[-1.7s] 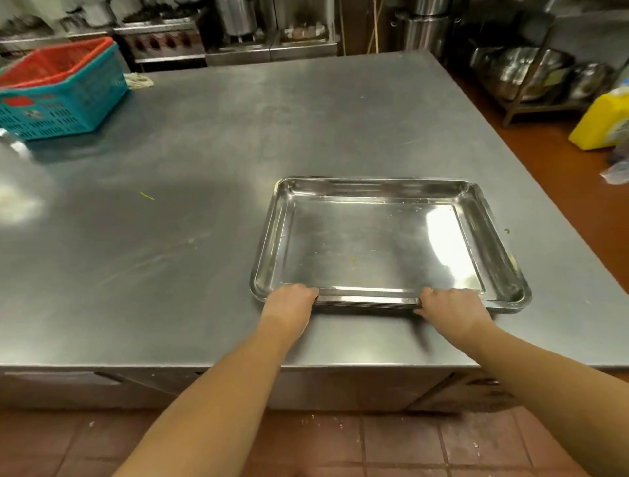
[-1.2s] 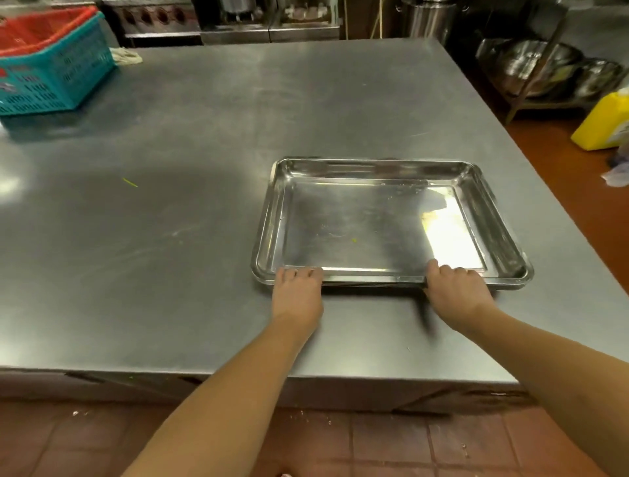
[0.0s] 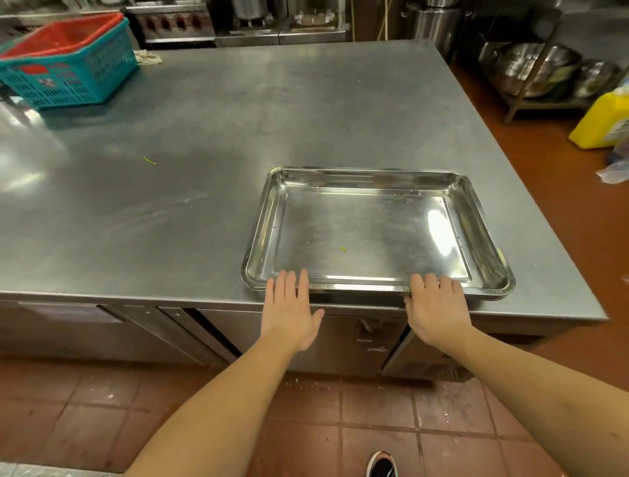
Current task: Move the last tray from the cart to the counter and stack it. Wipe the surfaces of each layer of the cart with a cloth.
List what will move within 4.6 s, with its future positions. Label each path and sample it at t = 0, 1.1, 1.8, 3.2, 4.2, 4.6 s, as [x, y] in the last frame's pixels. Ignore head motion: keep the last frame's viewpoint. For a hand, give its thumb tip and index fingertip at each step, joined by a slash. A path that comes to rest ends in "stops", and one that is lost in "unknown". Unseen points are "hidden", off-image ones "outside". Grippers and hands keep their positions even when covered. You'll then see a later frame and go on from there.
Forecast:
stainless steel tray: [374, 232] [373, 230] [377, 227] [341, 242] hidden hidden
left hand: [322, 301]/[301, 262] [333, 304]/[303, 259] [321, 290]/[309, 271] [120, 272]/[148, 273] outside unknown
right hand: [409, 300]/[418, 291] [414, 294]/[411, 276] [408, 296]/[408, 273] [181, 276]/[191, 261] outside outside

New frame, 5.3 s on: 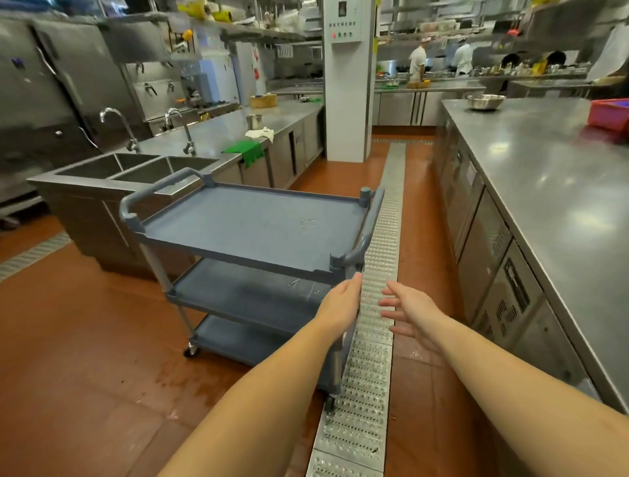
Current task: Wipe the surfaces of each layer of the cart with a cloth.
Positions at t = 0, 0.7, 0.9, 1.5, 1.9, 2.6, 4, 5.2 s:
gray three-tier utility cart: [260, 251] [261, 243] [260, 243] [268, 243] [263, 241] [230, 251] [94, 322] [94, 322]
left hand: [357, 271]/[368, 281] [371, 230]/[362, 221] [370, 232]/[360, 228] [372, 236]/[365, 235] [344, 245]/[336, 243] [225, 290]/[225, 288] [340, 151]/[336, 160] [303, 125]/[300, 131]
right hand: [386, 279]/[377, 292] [388, 223]/[386, 226] [379, 218]/[378, 218] [371, 229]/[361, 230] [341, 231]/[338, 234] [236, 274]/[234, 268] [365, 140]/[360, 154] [314, 123]/[313, 129]

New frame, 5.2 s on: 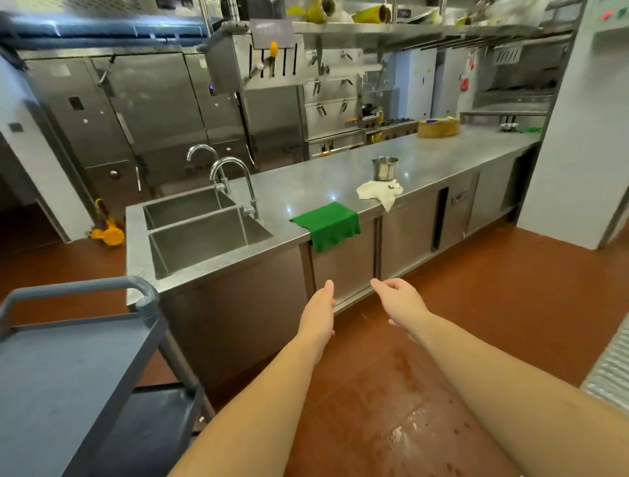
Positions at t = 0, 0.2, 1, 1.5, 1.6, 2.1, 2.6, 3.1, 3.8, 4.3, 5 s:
green cloth: [328, 223] [328, 223] [328, 223] [328, 223] [328, 223] [324, 220] [324, 225] [326, 220] [278, 233] [208, 263] [94, 321]
left hand: [329, 281]/[331, 285] [342, 259]/[343, 264] [328, 204]/[328, 209] [337, 201]/[332, 203] [334, 203]/[330, 204] [328, 218]/[325, 219] [326, 224]/[325, 224] [322, 215]/[322, 218] [268, 214]/[266, 217] [206, 238]/[206, 240] [71, 295]/[73, 300]
right hand: [374, 277]/[380, 281] [382, 255]/[385, 261] [347, 207]/[351, 210] [350, 198]/[350, 199] [346, 199]/[346, 198] [341, 209]/[337, 207] [348, 222]/[340, 219] [338, 207]/[339, 210] [280, 204]/[282, 203] [210, 236]/[213, 234] [84, 284]/[86, 282]

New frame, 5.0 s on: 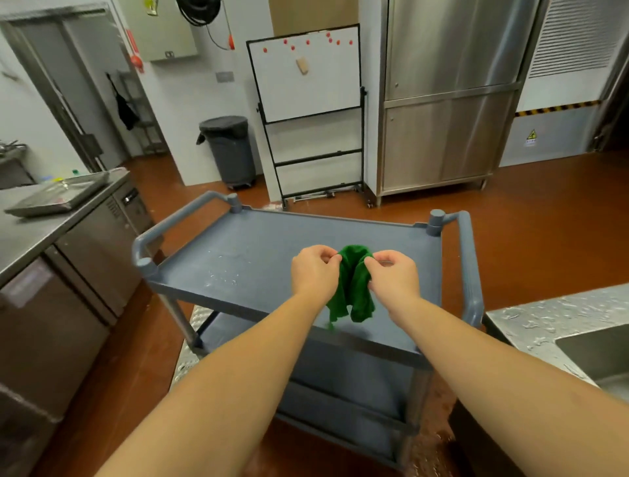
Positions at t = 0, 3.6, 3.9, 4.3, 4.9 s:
gray three-tier utility cart: [300, 280] [233, 284] [228, 292] [205, 311] [159, 358]
green cloth: [353, 284] [260, 311] [253, 317] [226, 345] [165, 412]
left hand: [335, 253]/[338, 256] [276, 372]/[271, 359] [268, 364]/[263, 357] [219, 447]/[194, 422] outside
right hand: [368, 256]/[368, 257] [243, 294]/[248, 286] [238, 304]/[244, 296] [202, 333]/[209, 319] [137, 417]/[144, 393]

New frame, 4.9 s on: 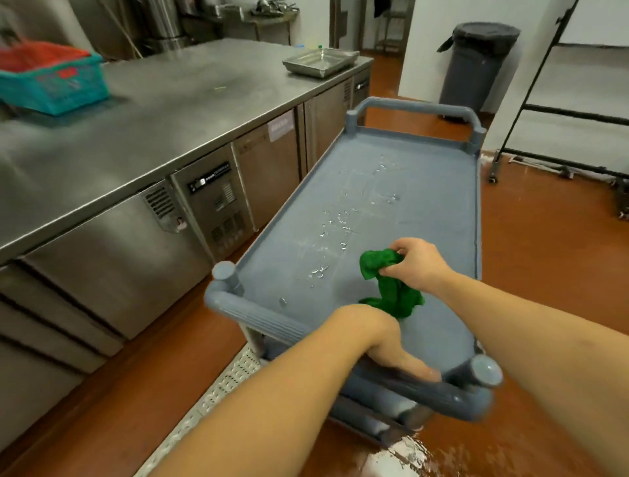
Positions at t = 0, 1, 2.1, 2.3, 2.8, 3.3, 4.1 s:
gray three-tier utility cart: [374, 236] [323, 253] stops
green cloth: [388, 282] [260, 316] [336, 236] [360, 210] [392, 177] [341, 206] [222, 300]
left hand: [435, 372]/[373, 355] [229, 293]/[228, 293] [326, 221]/[316, 220] [359, 197]/[343, 202] [383, 181]/[366, 181] [339, 209]/[320, 209] [241, 296]/[217, 294]
right hand: [380, 272]/[386, 258] [259, 299]/[250, 292] [338, 232]/[322, 229] [364, 207]/[349, 204] [399, 173]/[389, 167] [340, 215]/[334, 202] [231, 307]/[214, 303]

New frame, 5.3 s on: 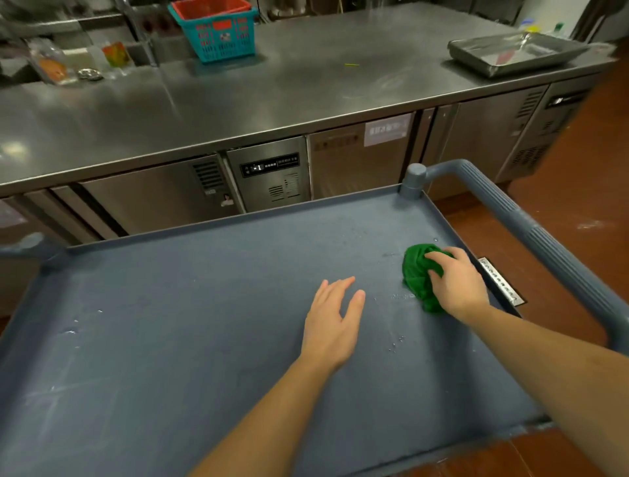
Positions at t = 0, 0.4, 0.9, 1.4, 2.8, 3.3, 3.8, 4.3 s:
green cloth: [425, 275] [343, 285] [147, 322] [52, 345] [411, 238] [359, 278] [179, 315] [85, 341]
left hand: [358, 292]/[353, 276] [297, 307]/[294, 288] [74, 354]/[77, 333] outside [382, 266]/[374, 250] [324, 277]/[319, 259] [114, 322]/[119, 302] outside
right hand: [432, 270]/[427, 257] [339, 296]/[334, 279] [139, 336]/[137, 308] [30, 366]/[30, 346] [420, 249]/[412, 234] [348, 282]/[342, 263] [151, 325]/[148, 303] [18, 356]/[12, 357]

